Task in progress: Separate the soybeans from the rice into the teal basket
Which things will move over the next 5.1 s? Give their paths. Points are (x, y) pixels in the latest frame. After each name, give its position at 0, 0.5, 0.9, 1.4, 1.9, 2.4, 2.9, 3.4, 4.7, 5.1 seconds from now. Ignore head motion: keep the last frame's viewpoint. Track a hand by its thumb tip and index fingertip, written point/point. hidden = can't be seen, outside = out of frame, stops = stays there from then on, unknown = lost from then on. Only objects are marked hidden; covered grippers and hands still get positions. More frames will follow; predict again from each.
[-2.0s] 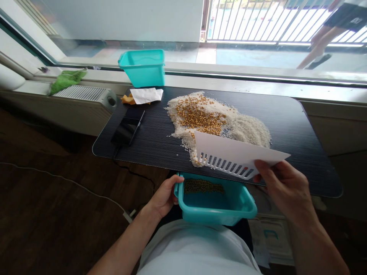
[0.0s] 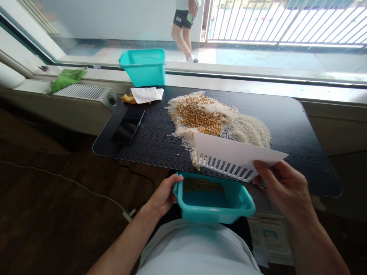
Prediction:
white slotted plastic scraper: (234, 156) (232, 161) (230, 157) (230, 162) (231, 162) (236, 153) (228, 154) (223, 157) (211, 151) (229, 153)
teal plastic basket with soybeans: (214, 198) (214, 197) (214, 198) (214, 197) (214, 197) (214, 197) (213, 196) (211, 196) (207, 194) (204, 194)
left hand: (185, 177)/(175, 186) (185, 176)/(176, 185) (185, 177)/(175, 186) (185, 177)/(176, 186) (185, 176)/(176, 185) (185, 176)/(175, 185) (183, 176)/(175, 185) (182, 176)/(173, 185) (177, 176)/(171, 184) (175, 176)/(168, 184)
right hand: (251, 160)/(253, 165) (252, 164)/(253, 168) (250, 161)/(250, 165) (250, 163)/(251, 167) (249, 164)/(250, 168) (253, 157)/(254, 161) (245, 158)/(247, 163) (242, 159)/(244, 164) (226, 156)/(230, 160) (244, 157)/(244, 161)

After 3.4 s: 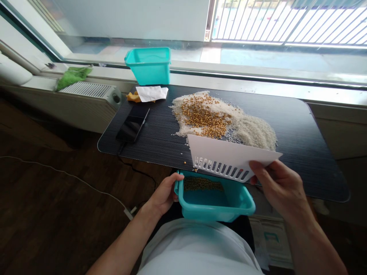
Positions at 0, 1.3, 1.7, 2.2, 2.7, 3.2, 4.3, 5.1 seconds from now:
white slotted plastic scraper: (228, 157) (216, 151) (234, 154) (232, 152) (231, 153) (219, 164) (253, 149) (237, 146)
left hand: (185, 176)/(176, 184) (181, 176)/(174, 183) (179, 176)/(171, 184) (185, 176)/(177, 185) (185, 176)/(179, 183) (182, 177)/(174, 185) (187, 177)/(181, 183) (187, 177)/(183, 181)
right hand: (248, 161)/(249, 166) (232, 157)/(235, 161) (250, 158)/(250, 162) (249, 155)/(251, 161) (250, 157)/(248, 161) (241, 165)/(239, 168) (271, 155)/(268, 157) (254, 149)/(253, 152)

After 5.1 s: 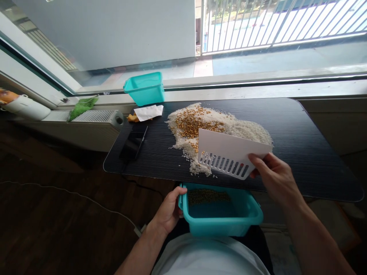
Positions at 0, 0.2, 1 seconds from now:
white slotted plastic scraper: (230, 153) (237, 153) (244, 158)
right hand: (246, 154)/(246, 157) (252, 156)/(253, 159) (257, 162)/(257, 161)

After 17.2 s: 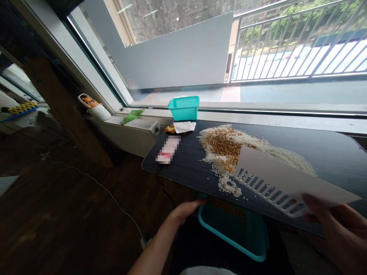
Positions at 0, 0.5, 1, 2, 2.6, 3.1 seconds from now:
white slotted plastic scraper: (284, 183) (286, 181) (283, 193) (278, 190) (280, 192) (281, 192)
teal plastic basket with soybeans: (232, 225) (237, 228) (243, 235) (243, 232) stops
left hand: (206, 201)/(208, 207) (213, 208)/(213, 216) (212, 220)/(218, 226) (214, 218)/(220, 222) stops
right hand: (299, 194)/(302, 194) (304, 196)/(307, 202) (309, 206)/(304, 202) (297, 199)/(298, 201) stops

